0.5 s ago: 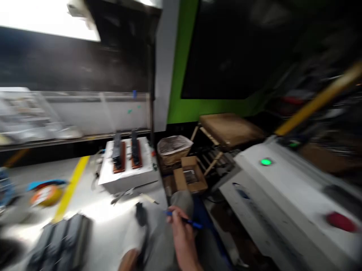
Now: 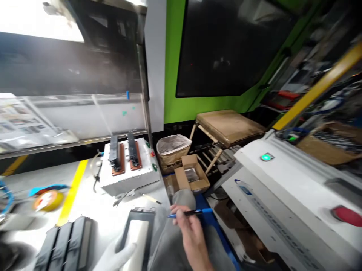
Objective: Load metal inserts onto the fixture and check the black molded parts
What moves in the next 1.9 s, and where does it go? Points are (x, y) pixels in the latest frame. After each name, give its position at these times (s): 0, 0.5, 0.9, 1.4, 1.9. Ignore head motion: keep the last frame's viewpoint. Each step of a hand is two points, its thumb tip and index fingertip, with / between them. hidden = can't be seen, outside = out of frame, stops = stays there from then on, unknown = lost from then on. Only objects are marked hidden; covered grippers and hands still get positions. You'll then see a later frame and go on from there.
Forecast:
blue marker pen: (190, 213) (192, 211) (185, 217) (195, 237) (180, 246)
black molded plastic cover: (136, 241) (149, 257) (151, 262) (112, 262) (83, 248)
left hand: (135, 243)/(136, 227) (151, 251)/(156, 227) (159, 265)/(161, 245) (133, 227)/(136, 217) (110, 220)/(110, 213)
right hand: (180, 212)/(172, 213) (182, 209)/(176, 212) (171, 216)/(165, 219) (175, 229)/(169, 229) (162, 240)/(158, 247)

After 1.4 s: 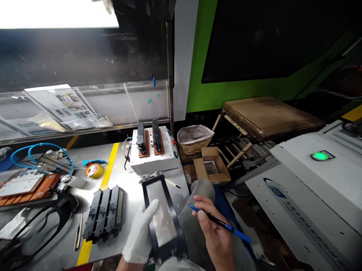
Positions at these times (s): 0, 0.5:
blue marker pen: (219, 223) (203, 227)
black molded plastic cover: (163, 219) (138, 203)
left hand: (160, 201)/(161, 194) (141, 192)/(140, 186)
right hand: (199, 212)/(193, 211) (186, 218)/(182, 223)

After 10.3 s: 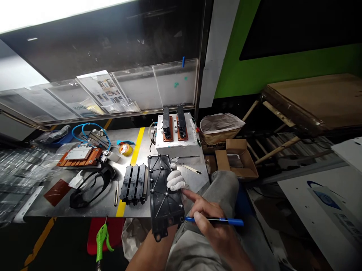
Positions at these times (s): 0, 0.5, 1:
blue marker pen: (214, 221) (202, 237) (218, 211)
right hand: (196, 213)/(192, 224) (181, 237)/(173, 236) (203, 202)/(195, 202)

